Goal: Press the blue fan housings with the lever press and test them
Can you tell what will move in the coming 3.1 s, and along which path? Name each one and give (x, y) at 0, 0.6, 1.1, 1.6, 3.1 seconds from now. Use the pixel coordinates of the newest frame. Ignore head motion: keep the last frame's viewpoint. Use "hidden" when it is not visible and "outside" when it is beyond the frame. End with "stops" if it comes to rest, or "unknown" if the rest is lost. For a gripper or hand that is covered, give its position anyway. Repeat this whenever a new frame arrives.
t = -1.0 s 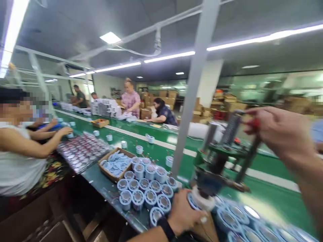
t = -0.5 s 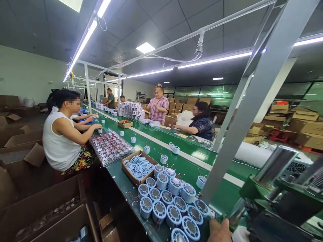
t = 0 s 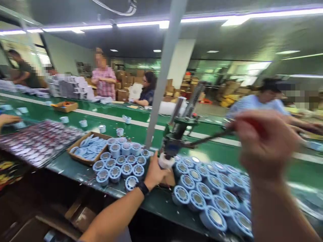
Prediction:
blue fan housing: hidden (156, 192) (151, 191) (143, 195) (148, 192)

